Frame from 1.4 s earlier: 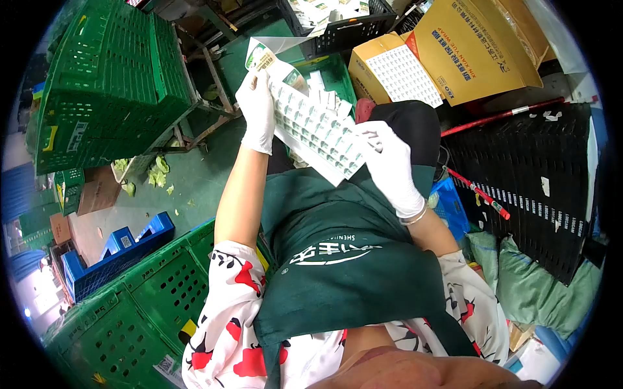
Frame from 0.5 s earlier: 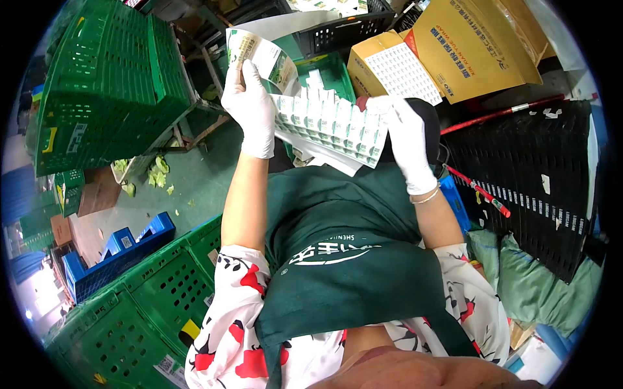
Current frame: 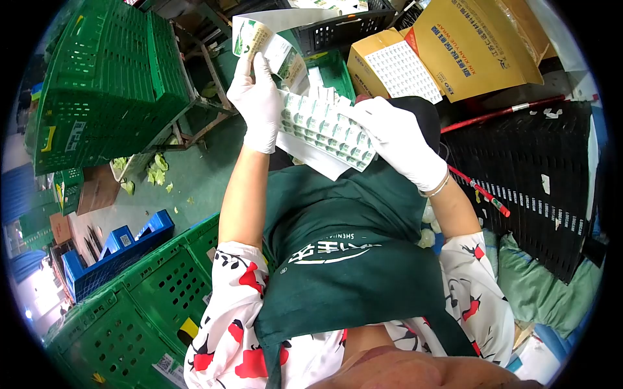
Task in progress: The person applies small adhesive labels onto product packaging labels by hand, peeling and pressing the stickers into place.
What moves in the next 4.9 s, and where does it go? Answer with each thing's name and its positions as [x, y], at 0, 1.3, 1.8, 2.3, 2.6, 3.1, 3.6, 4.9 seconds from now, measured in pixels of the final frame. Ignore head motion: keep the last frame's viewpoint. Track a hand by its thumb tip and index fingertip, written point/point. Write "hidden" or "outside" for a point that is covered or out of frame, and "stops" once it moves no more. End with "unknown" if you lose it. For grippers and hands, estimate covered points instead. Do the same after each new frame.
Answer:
white sheet of small green stickers: [326, 131] [306, 193] [278, 188] [303, 198] [292, 193] [305, 197] [305, 197] [321, 149]
long strip of green and white product labels: [273, 53] [334, 82] [329, 101] [337, 87] [330, 94] [339, 86] [341, 89] [308, 53]
left hand: [261, 55]/[255, 45] [332, 96]/[335, 84] [323, 87]/[330, 90] [333, 104]/[336, 94] [326, 90]/[332, 85] [334, 102]/[339, 91] [338, 106]/[342, 96] [301, 60]/[293, 47]
right hand: [365, 126]/[347, 109] [358, 81]/[356, 87] [348, 119]/[346, 123] [353, 84]/[362, 79] [351, 120]/[351, 113] [352, 93]/[361, 86] [364, 91]/[365, 75] [328, 124]/[322, 98]

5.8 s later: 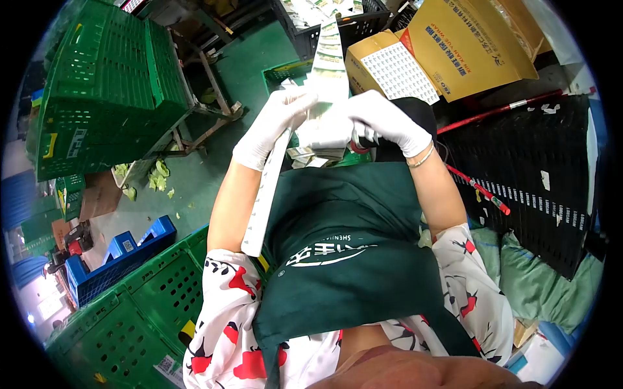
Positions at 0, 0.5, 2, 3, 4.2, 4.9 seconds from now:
white sheet of small green stickers: [267, 193] [295, 193] [294, 196] [291, 194] [302, 185] [300, 192]
right hand: [338, 113]/[336, 122] [342, 87]/[346, 88] [337, 93]/[345, 77] [351, 84]/[365, 72] [338, 74]/[365, 38] [335, 92]/[350, 61]

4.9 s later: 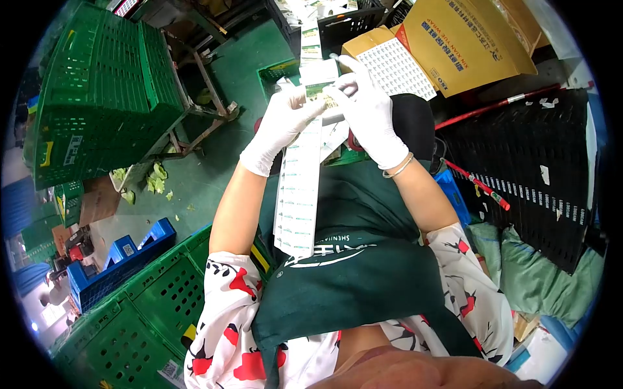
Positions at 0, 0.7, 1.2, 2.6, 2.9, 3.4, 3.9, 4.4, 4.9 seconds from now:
white sheet of small green stickers: [298, 193] [291, 191] [305, 137] [310, 139] [310, 143] [273, 209] [309, 198] [298, 198] [297, 203]
long strip of green and white product labels: [319, 88] [324, 90] [254, 62] [275, 64] [274, 65] [323, 99] [320, 86] [319, 88] [322, 95]
left hand: [322, 103]/[327, 96] [320, 106]/[325, 92] [257, 72]/[258, 64] [266, 67]/[260, 58] [269, 72]/[267, 64] [305, 100]/[313, 98] [318, 98]/[322, 92] [311, 96]/[316, 85] [312, 101]/[319, 94]
right hand: [332, 91]/[346, 59] [340, 83]/[341, 83] [333, 137]/[337, 127] [347, 135]/[328, 117] [371, 141]/[362, 131] [328, 109]/[329, 115] [335, 84]/[335, 82] [349, 89]/[348, 88] [332, 104]/[333, 102]

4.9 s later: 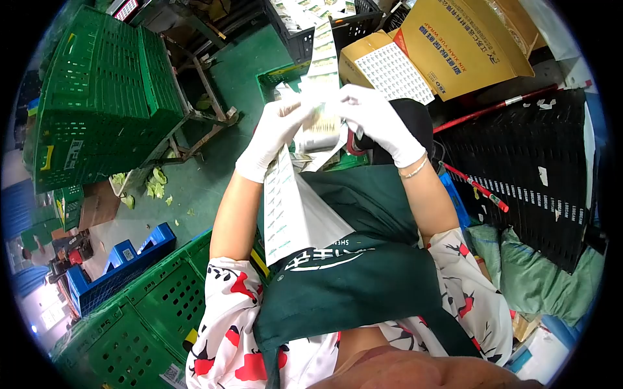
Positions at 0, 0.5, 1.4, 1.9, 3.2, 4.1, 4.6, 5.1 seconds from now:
white sheet of small green stickers: [297, 209] [306, 209] [295, 209] [312, 152] [288, 145] [303, 199] [288, 206] [298, 208]
long strip of green and white product labels: [321, 102] [322, 95] [322, 96] [275, 64] [274, 70] [315, 88] [311, 103] [317, 96]
left hand: [311, 108]/[318, 101] [321, 113]/[325, 101] [317, 113]/[321, 98] [269, 74]/[262, 61] [264, 73]/[259, 63] [314, 104]/[318, 94] [301, 98]/[308, 96] [315, 113]/[320, 103]
right hand: [331, 111]/[332, 109] [333, 91]/[340, 76] [335, 85]/[348, 59] [333, 145]/[332, 138] [310, 159]/[295, 140] [349, 85]/[342, 92] [323, 124]/[331, 130] [330, 92]/[339, 83]

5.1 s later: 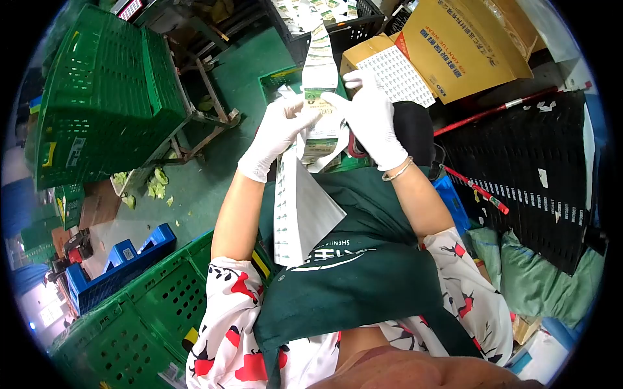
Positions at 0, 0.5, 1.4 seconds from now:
right hand: [333, 94]/[342, 85] [347, 99]/[350, 83] [336, 103]/[337, 86]

